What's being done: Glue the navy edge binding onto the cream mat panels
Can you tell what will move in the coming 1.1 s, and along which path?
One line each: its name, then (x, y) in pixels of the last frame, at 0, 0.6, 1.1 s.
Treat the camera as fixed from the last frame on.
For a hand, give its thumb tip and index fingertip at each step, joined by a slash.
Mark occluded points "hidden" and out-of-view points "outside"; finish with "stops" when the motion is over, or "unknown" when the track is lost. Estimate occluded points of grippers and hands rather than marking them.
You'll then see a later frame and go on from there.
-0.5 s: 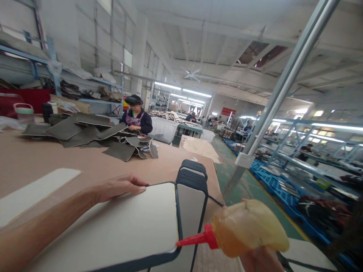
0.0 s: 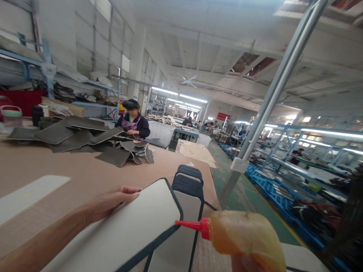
glue squeeze bottle with red nozzle: (241, 236) (232, 233) (228, 231)
cream mat panel with navy binding: (125, 234) (134, 230) (133, 230)
right hand: (245, 244)/(247, 236) (234, 241)/(243, 230) (233, 239)/(239, 225)

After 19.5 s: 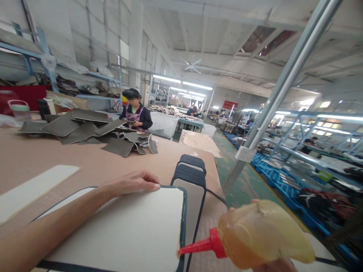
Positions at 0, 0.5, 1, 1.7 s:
cream mat panel with navy binding: (128, 233) (131, 222) (142, 208) (146, 211)
left hand: (163, 187)/(157, 197) (159, 180)/(156, 187) (156, 178)/(154, 182) (152, 180)/(149, 186)

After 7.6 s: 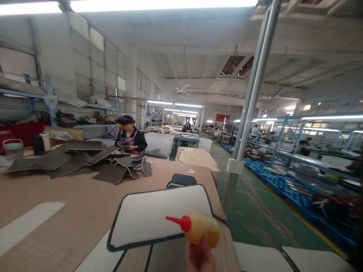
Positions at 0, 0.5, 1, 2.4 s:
glue squeeze bottle with red nozzle: (200, 228) (188, 240) (218, 236) (214, 227)
cream mat panel with navy binding: hidden (140, 239) (113, 251) outside
right hand: (207, 241)/(206, 227) (195, 246)/(193, 233) (225, 240)/(222, 223) (217, 235)/(215, 207)

